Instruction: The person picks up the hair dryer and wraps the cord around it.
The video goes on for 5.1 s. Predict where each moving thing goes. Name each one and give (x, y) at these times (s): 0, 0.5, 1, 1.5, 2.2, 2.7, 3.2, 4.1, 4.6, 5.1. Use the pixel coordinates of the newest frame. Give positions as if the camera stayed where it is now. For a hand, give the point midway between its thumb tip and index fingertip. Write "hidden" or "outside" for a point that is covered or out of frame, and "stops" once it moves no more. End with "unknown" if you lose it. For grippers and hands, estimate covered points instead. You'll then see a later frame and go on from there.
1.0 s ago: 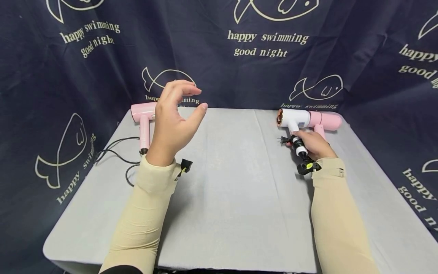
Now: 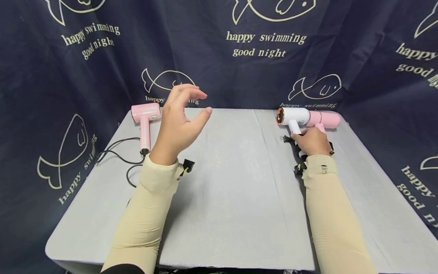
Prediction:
pink hair dryer with black cord: (145, 123) (145, 123) (146, 120) (146, 120) (159, 105) (184, 90) (216, 84) (206, 88) (204, 97) (206, 98)
left hand: (210, 103) (198, 117) (152, 136) (149, 135) (167, 125) (201, 121) (234, 126) (199, 68) (189, 79) (190, 85)
right hand: (301, 137) (302, 137) (298, 135) (290, 197) (289, 217) (257, 175) (234, 136) (259, 118) (268, 109) (244, 154)

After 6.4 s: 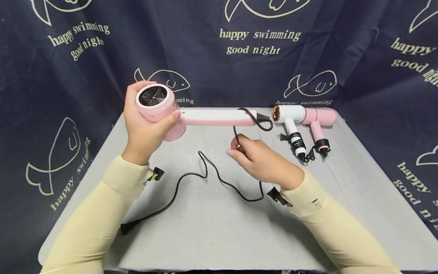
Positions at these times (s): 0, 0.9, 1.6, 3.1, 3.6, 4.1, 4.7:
pink hair dryer with black cord: (183, 116) (182, 112) (192, 127) (190, 121) (199, 133) (193, 123) (181, 113)
left hand: (171, 96) (168, 94) (181, 107) (177, 104) (190, 113) (183, 104) (167, 94)
right hand: (235, 152) (246, 146) (254, 92) (251, 132) (259, 103) (241, 136) (229, 188)

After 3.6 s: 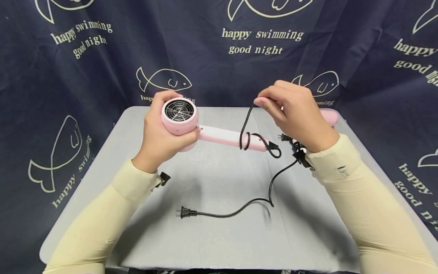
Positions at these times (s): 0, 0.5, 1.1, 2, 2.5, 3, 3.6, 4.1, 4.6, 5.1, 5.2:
pink hair dryer with black cord: (201, 132) (195, 122) (183, 112) (197, 130) (206, 140) (195, 120) (187, 110) (192, 116) (196, 121) (199, 128) (201, 131)
left hand: (192, 113) (186, 103) (170, 93) (189, 112) (198, 120) (183, 101) (174, 90) (179, 96) (185, 102) (189, 108) (191, 112)
right hand: (261, 103) (243, 136) (230, 188) (270, 95) (263, 101) (238, 145) (232, 177) (230, 188) (240, 171) (253, 114) (257, 103)

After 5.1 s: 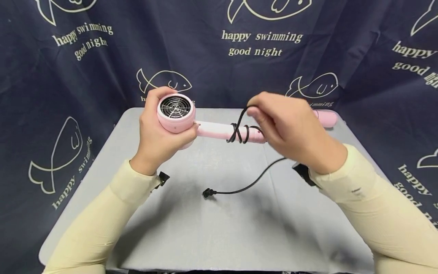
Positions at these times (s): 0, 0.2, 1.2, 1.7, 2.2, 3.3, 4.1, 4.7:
pink hair dryer with black cord: (198, 129) (201, 132) (188, 129) (186, 120) (190, 120) (197, 127) (199, 126) (192, 122)
left hand: (189, 109) (191, 113) (174, 108) (171, 100) (177, 100) (186, 109) (188, 110) (179, 104)
right hand: (252, 114) (256, 104) (234, 146) (229, 155) (234, 167) (252, 162) (282, 165) (270, 114)

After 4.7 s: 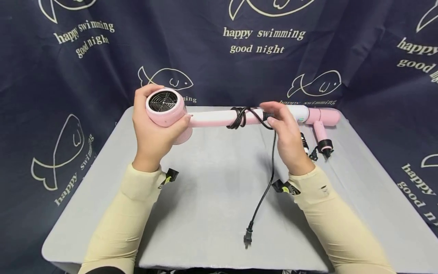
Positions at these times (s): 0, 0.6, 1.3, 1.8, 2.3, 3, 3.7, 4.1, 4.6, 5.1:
pink hair dryer with black cord: (192, 119) (211, 144) (193, 120) (156, 94) (191, 117) (215, 151) (204, 130) (187, 114) (184, 112) (204, 134)
left hand: (179, 102) (204, 121) (181, 102) (141, 84) (183, 104) (210, 129) (193, 110) (172, 95) (172, 95) (198, 115)
right hand: (271, 112) (263, 121) (241, 139) (229, 163) (241, 147) (272, 116) (241, 146) (234, 174) (237, 179) (258, 144)

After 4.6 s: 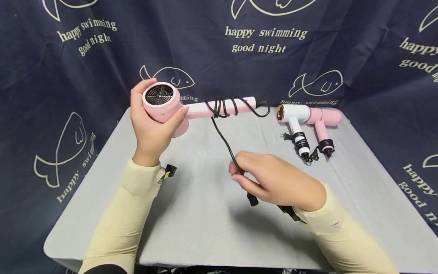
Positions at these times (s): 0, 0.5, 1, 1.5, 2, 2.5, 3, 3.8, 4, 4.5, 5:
pink hair dryer with black cord: (186, 111) (206, 133) (215, 149) (205, 129) (202, 122) (201, 123) (211, 139) (210, 147) (207, 145) (210, 146) (228, 125)
left hand: (174, 94) (200, 114) (211, 126) (195, 108) (191, 103) (192, 104) (207, 120) (205, 122) (203, 120) (208, 120) (194, 108)
right hand: (238, 178) (259, 144) (260, 135) (245, 157) (246, 176) (247, 163) (250, 149) (252, 146) (250, 150) (235, 169) (244, 149)

